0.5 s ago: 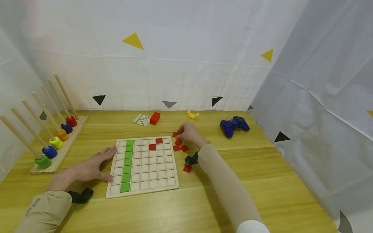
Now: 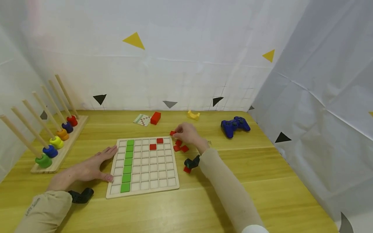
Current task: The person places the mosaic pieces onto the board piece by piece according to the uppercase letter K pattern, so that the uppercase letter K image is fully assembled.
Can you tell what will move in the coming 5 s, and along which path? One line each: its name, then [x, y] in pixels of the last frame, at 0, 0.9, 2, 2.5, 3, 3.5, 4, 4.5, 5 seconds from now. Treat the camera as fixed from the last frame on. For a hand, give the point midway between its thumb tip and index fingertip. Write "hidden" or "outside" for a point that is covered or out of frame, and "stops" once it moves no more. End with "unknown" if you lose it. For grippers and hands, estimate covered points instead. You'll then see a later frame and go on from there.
red square mosaic tile: [173, 133] [146, 151] stops
right hand: [177, 134] [152, 151] [150, 155] [156, 146] [180, 145] [189, 147] [190, 149] [190, 149] [187, 146]

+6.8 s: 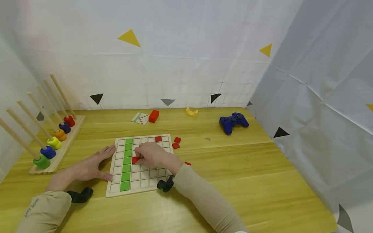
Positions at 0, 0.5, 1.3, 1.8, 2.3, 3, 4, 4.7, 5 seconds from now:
red square mosaic tile: [177, 140] [177, 140] [177, 140] [177, 140] [180, 139] [184, 139] [172, 138] [145, 164] [144, 167]
right hand: [142, 161] [142, 161] [170, 138] [180, 138] [182, 141] [187, 140] [177, 141] [150, 166] [149, 169]

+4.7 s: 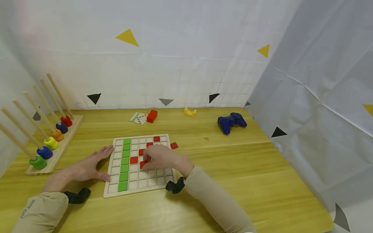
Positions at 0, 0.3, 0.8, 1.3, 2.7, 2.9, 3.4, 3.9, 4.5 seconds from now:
red square mosaic tile: [174, 146] [174, 146] [174, 146] [174, 146] [176, 146] [176, 146] [176, 146] [166, 144] [153, 167]
right hand: [149, 166] [148, 169] [146, 167] [148, 161] [180, 147] [180, 147] [180, 146] [170, 146] [158, 168]

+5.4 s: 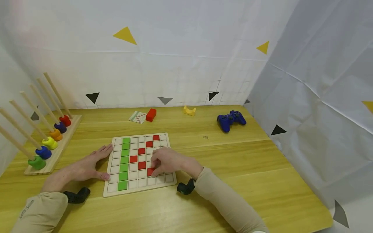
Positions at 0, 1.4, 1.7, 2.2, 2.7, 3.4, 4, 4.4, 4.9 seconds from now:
red square mosaic tile: hidden [184, 164] [185, 162] [186, 161] [185, 162] [169, 164] [162, 179] stops
right hand: [156, 173] [188, 164] [189, 165] [190, 163] [190, 163] [175, 166] [168, 180] stops

